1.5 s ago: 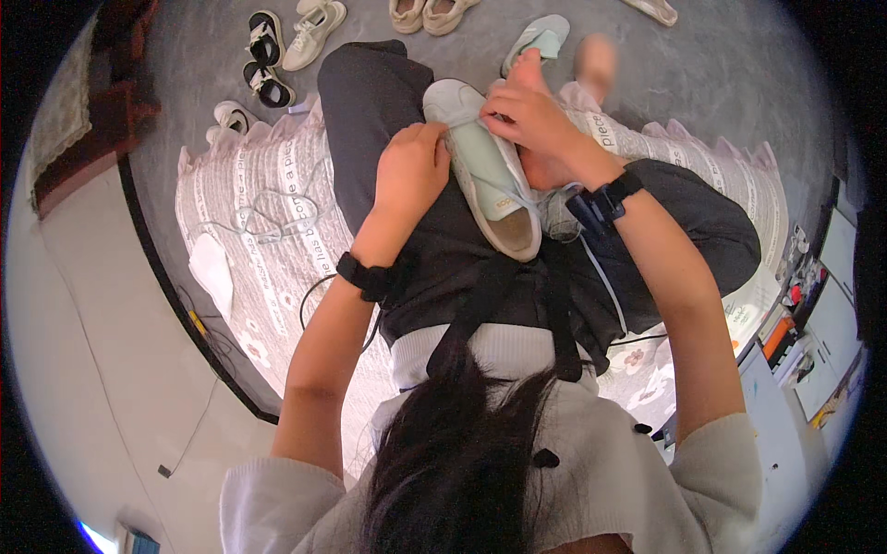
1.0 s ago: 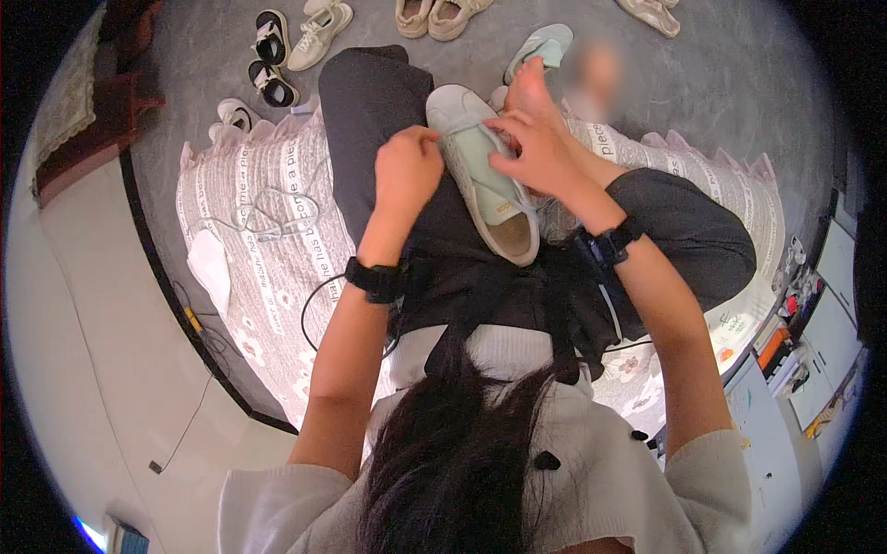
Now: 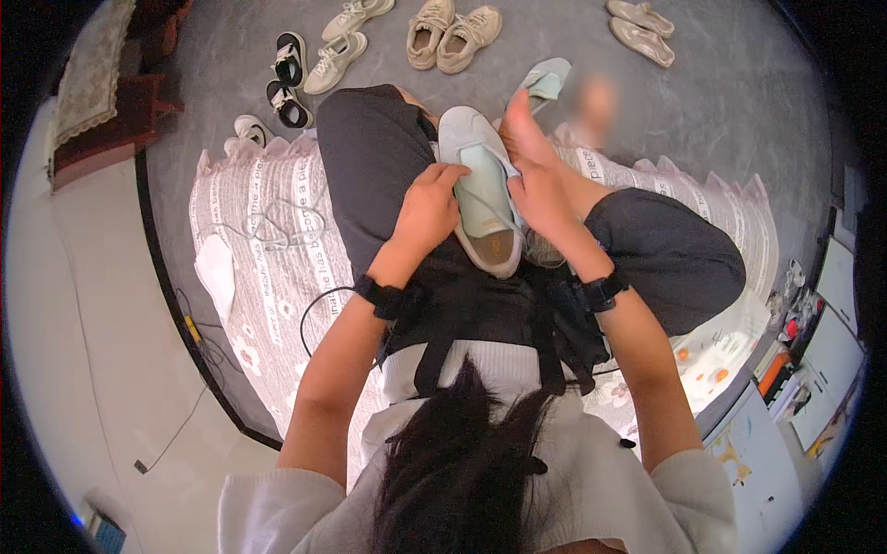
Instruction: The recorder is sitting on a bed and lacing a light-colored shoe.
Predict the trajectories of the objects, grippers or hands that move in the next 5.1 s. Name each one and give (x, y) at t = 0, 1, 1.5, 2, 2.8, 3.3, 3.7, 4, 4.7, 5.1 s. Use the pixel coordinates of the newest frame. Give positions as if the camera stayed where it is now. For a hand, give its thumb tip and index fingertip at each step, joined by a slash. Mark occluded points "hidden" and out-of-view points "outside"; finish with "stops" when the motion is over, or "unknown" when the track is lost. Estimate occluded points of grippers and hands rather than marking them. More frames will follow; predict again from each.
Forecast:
light blue shoelace: (474, 147) (473, 144) (481, 148) (534, 246) hidden hidden hidden (562, 218) (427, 147) (413, 186)
left hand: (450, 191)/(466, 169) (461, 200)/(468, 188) (463, 193)/(463, 178) (477, 244)/(472, 232) unknown
right hand: (514, 178)/(517, 172) (494, 177)/(503, 165) (489, 187)/(496, 180) (555, 208)/(561, 219) unknown

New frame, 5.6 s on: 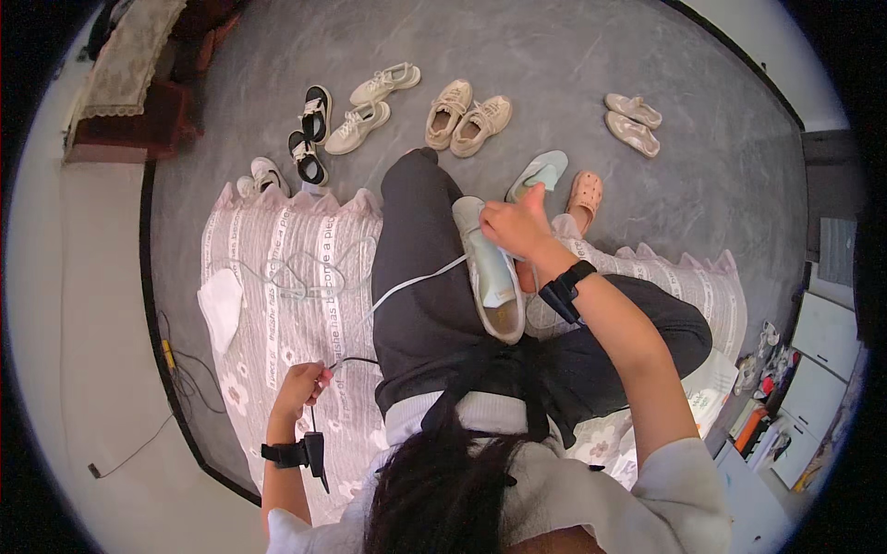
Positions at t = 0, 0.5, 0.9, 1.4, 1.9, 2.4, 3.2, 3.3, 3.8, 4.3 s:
light blue shoelace: (416, 280) (414, 282) (417, 278) (415, 283) (418, 280) hidden hidden hidden (459, 305) (536, 255)
left hand: (317, 362)/(325, 378) (313, 354)/(323, 368) (320, 348)/(331, 360) (294, 331)/(307, 333) (276, 301)/(287, 281) unknown
right hand: (486, 224)/(490, 224) (488, 240)/(484, 229) (480, 262)/(478, 256) (502, 279)/(501, 275) (569, 226)/(549, 209) unknown

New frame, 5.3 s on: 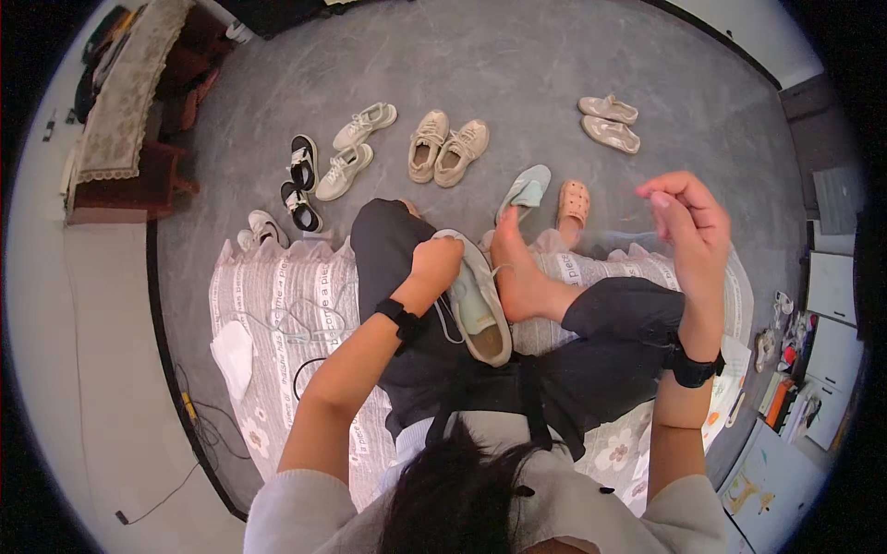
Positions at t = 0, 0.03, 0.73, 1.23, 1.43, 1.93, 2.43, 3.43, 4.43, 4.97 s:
pale mint sneaker: (474, 298) (473, 297) (472, 296) (474, 347) (472, 306) (468, 293) (469, 297) (477, 293) stops
light blue shoelace: (510, 267) (509, 265) (523, 247) (412, 405) (400, 371) (386, 417) (427, 357) (570, 347) (573, 325) (548, 328)
left hand: (456, 257)/(450, 253) (456, 257)/(450, 254) (434, 255)/(430, 245) (163, 426)/(138, 408) unknown
right hand: (651, 194)/(638, 193) (653, 194)/(640, 192) (633, 194)/(626, 203) (610, 225)/(603, 216) (474, 274)/(480, 265) (444, 267)/(457, 262) (460, 288)/(471, 285) (776, 437)/(779, 420) unknown

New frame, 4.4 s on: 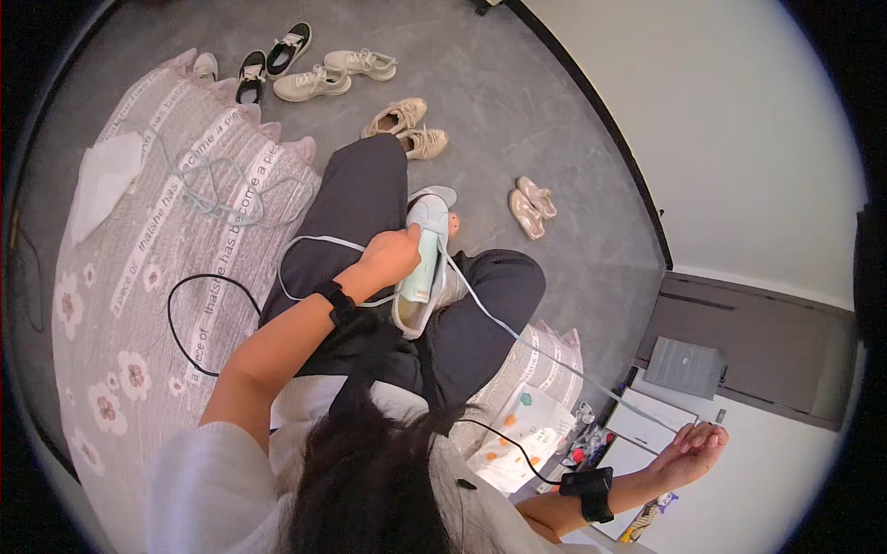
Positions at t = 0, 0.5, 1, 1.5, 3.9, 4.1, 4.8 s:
pale mint sneaker: (423, 266) (424, 262) (420, 248) (404, 266) (441, 267) (435, 266) (428, 275)
light blue shoelace: (502, 323) (494, 314) (490, 242) (541, 219) (530, 316) (513, 313) (530, 265)
left hand: (410, 250)/(408, 238) (415, 257)/(416, 242) (406, 267)/(402, 252) (394, 275)/(389, 253) (398, 291)/(395, 271) (410, 285)/(423, 226) (387, 309)/(374, 303)
right hand: (716, 436)/(712, 426) (720, 383)/(715, 376) (653, 253)/(650, 255) (613, 278)/(602, 268) (699, 472)/(693, 472) (710, 448)/(714, 431) (767, 299)/(760, 283)

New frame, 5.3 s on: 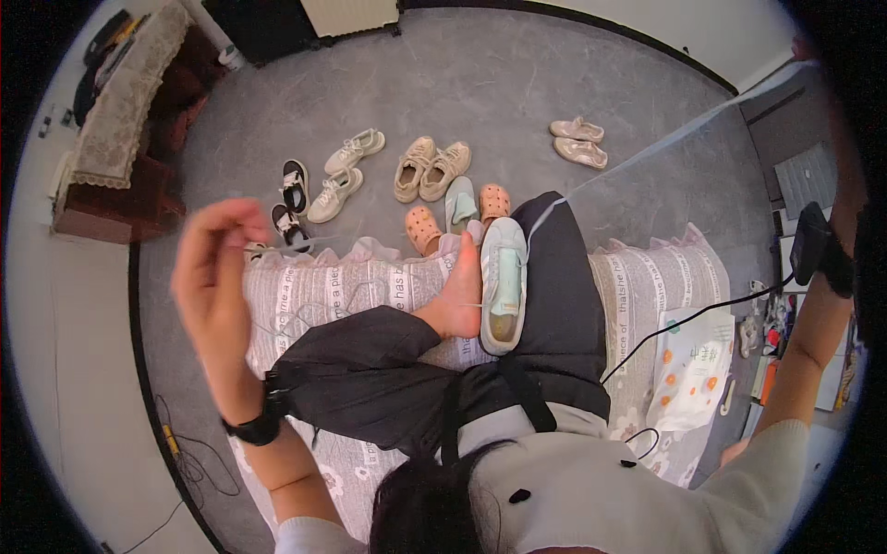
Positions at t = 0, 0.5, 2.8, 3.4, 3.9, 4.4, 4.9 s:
light blue shoelace: (575, 191) (774, 200) (757, 198) hidden hidden hidden hidden

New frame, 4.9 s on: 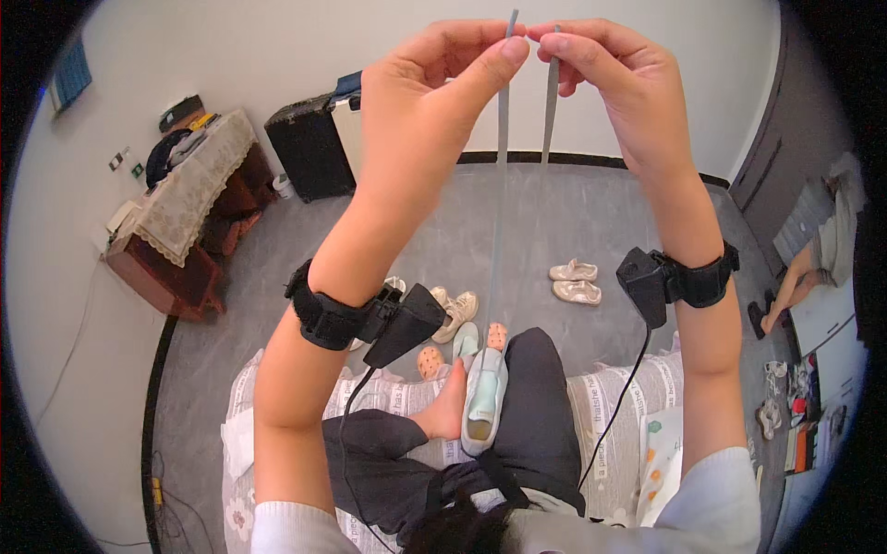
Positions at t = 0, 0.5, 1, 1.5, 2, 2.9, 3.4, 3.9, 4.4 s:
light blue shoelace: (503, 138) (489, 361) (434, 430) (434, 425) (433, 425) (433, 424) (437, 424) (427, 410) (451, 224)
left hand: (519, 50)/(516, 33) (214, 337)/(242, 277) (378, 397)/(381, 394) (399, 375)/(403, 372) (389, 374)/(394, 373) (392, 380)/(398, 379) (396, 382)/(404, 382) (389, 355)/(396, 355) (424, 134)/(431, 112)
right hand: (561, 40)/(538, 34) (593, 478)/(581, 475) (492, 374)/(495, 366) (486, 378)/(491, 368) (489, 375)/(496, 366) (498, 384)/(504, 378) (499, 395)/(507, 395) (527, 342)/(523, 344) (618, 183)/(606, 142)

